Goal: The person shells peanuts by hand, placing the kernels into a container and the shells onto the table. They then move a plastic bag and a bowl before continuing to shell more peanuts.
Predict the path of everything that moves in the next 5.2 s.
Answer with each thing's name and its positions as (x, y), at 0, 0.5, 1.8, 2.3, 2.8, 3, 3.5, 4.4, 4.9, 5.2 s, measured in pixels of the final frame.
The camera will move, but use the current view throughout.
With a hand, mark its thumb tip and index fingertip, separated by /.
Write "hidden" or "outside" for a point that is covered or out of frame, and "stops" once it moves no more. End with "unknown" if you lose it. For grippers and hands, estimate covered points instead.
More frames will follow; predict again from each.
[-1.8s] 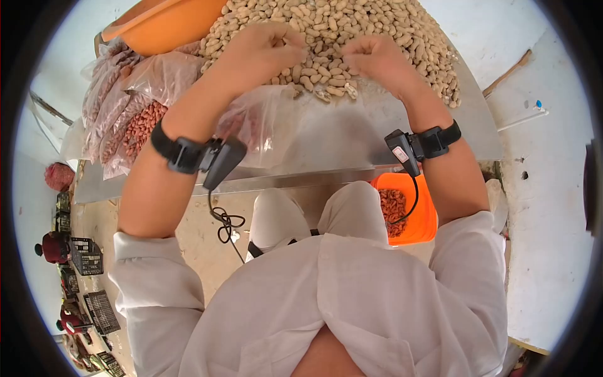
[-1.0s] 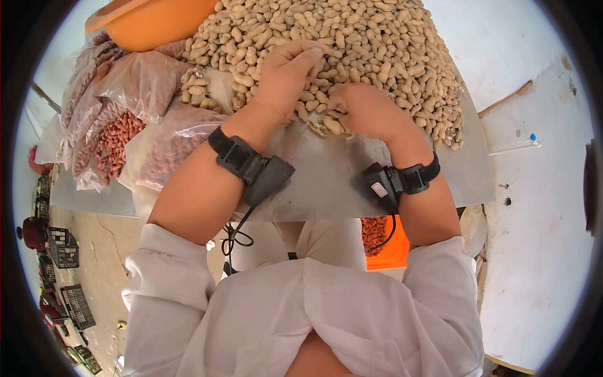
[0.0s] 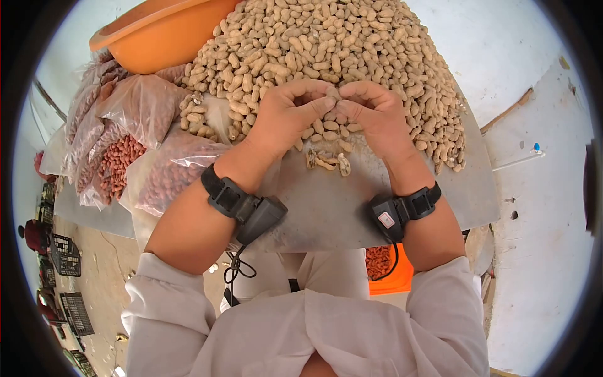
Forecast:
peanut in tan shell: (333, 93) (331, 96) (324, 102) (326, 110) (323, 186) stops
peanut in tan shell: hidden hidden hidden hidden (343, 140) (342, 138) (335, 98) (332, 101) (335, 94) (331, 96)
left hand: (330, 101)/(330, 94) (331, 100)/(334, 97) (312, 97)/(328, 97) (305, 100)/(321, 96) (296, 86)/(310, 81) (305, 90)/(316, 85) (331, 106)/(331, 103) (330, 104)/(331, 108) (326, 94)/(332, 97) (320, 91)/(329, 93)
right hand: (341, 105)/(341, 95) (340, 107)/(336, 92) (339, 108)/(331, 99) (338, 112)/(334, 101) (348, 144)/(346, 135) (345, 143)/(342, 133) (343, 105)/(338, 97) (338, 107)/(334, 105) (346, 98)/(343, 91) (336, 105)/(337, 97)

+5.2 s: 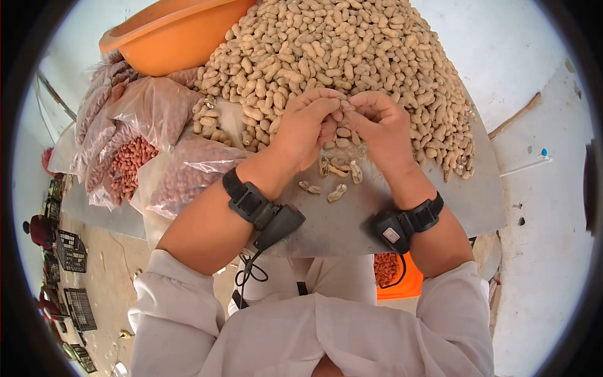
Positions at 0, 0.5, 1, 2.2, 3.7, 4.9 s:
peanut in tan shell: (345, 105) (335, 113) (340, 110) hidden hidden hidden
peanut in tan shell: hidden hidden hidden (340, 143) (346, 103) (351, 100)
left hand: (335, 100)/(343, 102) (330, 103)/(335, 108) (331, 108)/(343, 107) (303, 84)/(318, 86) (343, 107)/(346, 106) (343, 103)/(348, 98)
right hand: (349, 114)/(351, 105) (346, 117)/(345, 108) (351, 115)/(347, 107) (349, 145)/(344, 139) (353, 110)/(345, 102) (365, 99)/(354, 96)

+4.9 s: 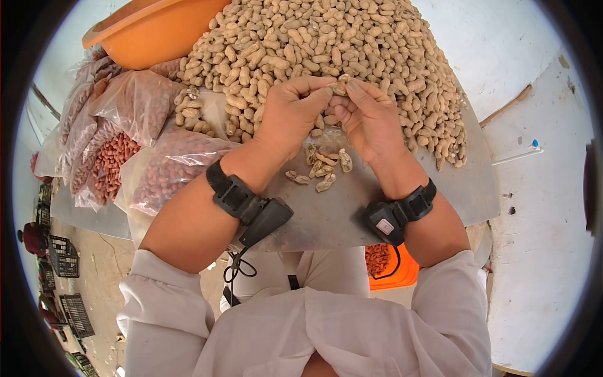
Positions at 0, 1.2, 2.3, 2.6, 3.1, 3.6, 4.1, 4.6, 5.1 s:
peanut in tan shell: hidden hidden (333, 91) (331, 92) (332, 86) (334, 83) (330, 85) (323, 88) (327, 116)
left hand: (331, 87)/(337, 83) (283, 65)/(300, 64) (330, 92)/(331, 90) (326, 95)/(328, 95) (324, 84)/(330, 85) (329, 95)/(330, 94) (323, 93)/(325, 99) (315, 89)/(316, 98) (302, 83)/(317, 89)
right hand: (354, 84)/(343, 81) (315, 139)/(302, 132) (336, 101)/(332, 97) (335, 103)/(333, 102) (338, 95)/(329, 91) (344, 92)/(335, 85) (344, 91)/(333, 90) (337, 95)/(330, 88) (338, 115)/(328, 111)

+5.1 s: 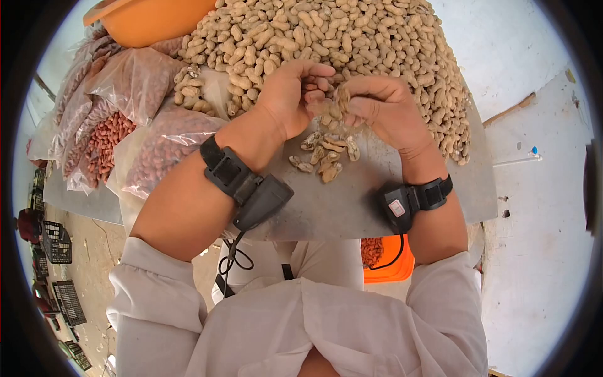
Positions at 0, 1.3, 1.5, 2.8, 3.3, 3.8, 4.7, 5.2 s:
left hand: (312, 65)/(328, 72) (336, 71)/(342, 72) (341, 74)/(345, 73) (352, 79)/(354, 80) (348, 86)/(345, 89) (346, 86)/(341, 87) (329, 66)/(342, 74) (333, 84)/(335, 91)
right hand: (351, 100)/(341, 95) (350, 81)/(345, 78) (352, 80)/(346, 75) (358, 85)/(353, 63) (351, 91)/(340, 72) (353, 92)/(343, 67) (354, 86)/(351, 63) (351, 92)/(341, 71)

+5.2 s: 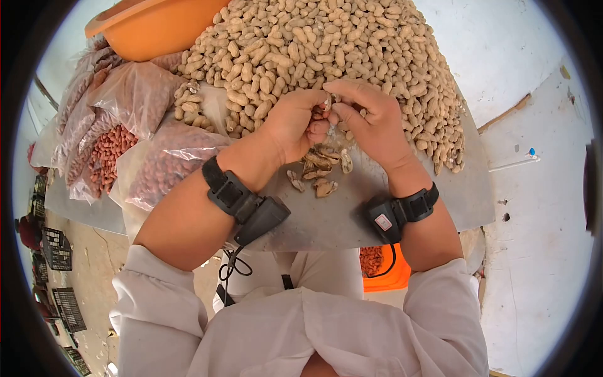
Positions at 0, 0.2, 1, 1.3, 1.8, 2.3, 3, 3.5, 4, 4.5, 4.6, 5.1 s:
peanut in tan shell: hidden hidden hidden (315, 134) (330, 106) (339, 91) (336, 95) (343, 90) (341, 83) (331, 91) (330, 93) (312, 149)
handful of red peanut kernels: (317, 114) (310, 107) (289, 86) (290, 89) hidden hidden (309, 95) (308, 92) (314, 101) (320, 109) (319, 110) (292, 90)
left hand: (326, 100)/(327, 107) (328, 97)/(330, 105) (293, 64)/(305, 71) (293, 65)/(307, 71) (311, 75)/(318, 77) (330, 89)/(335, 85) (335, 96)/(335, 93) (333, 89)/(335, 91) (329, 84)/(336, 88) (323, 93)/(327, 103) (322, 96)/(326, 106) (298, 71)/(308, 72)
right hand: (342, 108)/(332, 88) (336, 111)/(329, 90) (321, 148)/(314, 140) (322, 133)/(318, 124) (338, 105)/(334, 99) (352, 91)/(345, 83) (345, 100)/(340, 95) (355, 89)/(347, 86) (352, 94)/(352, 84) (351, 103)/(344, 97) (347, 106)/(340, 99) (326, 144)/(319, 135)

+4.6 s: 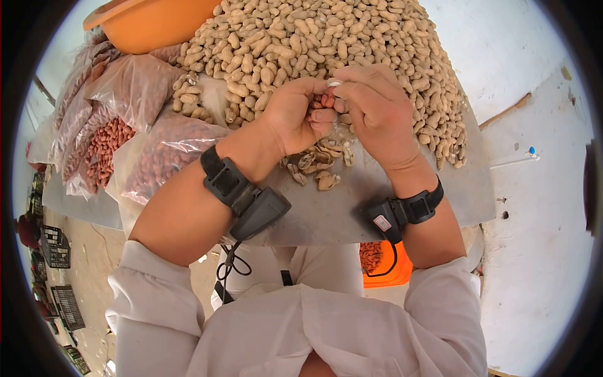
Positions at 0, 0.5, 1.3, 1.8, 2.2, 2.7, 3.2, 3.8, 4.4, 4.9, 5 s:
peanut in tan shell: (334, 83) (314, 140) hidden hidden hidden hidden hidden hidden hidden hidden hidden
peanut in tan shell: hidden hidden (333, 90) (347, 83) (343, 79) (342, 85) (339, 86) (350, 82) (348, 82) (343, 88) (342, 88)
handful of red peanut kernels: (322, 101) (294, 80) hidden hidden hidden hidden hidden hidden hidden hidden hidden
left hand: (326, 86)/(330, 96) (300, 61)/(311, 62) (326, 73)/(331, 74) (339, 82)/(343, 82) (344, 84)/(349, 86) (339, 89)/(343, 93) (338, 88)/(339, 89) (343, 85)/(347, 88) (352, 86)/(357, 81) (339, 89)/(341, 90) (338, 88)/(339, 91)
right hand: (352, 96)/(345, 89) (329, 136)/(322, 126) (342, 99)/(336, 98) (352, 88)/(348, 73) (351, 86)/(339, 72) (355, 96)/(341, 80) (348, 93)/(341, 79) (361, 83)/(348, 73) (358, 86)/(348, 76) (350, 87)/(342, 81) (349, 88)/(340, 82)

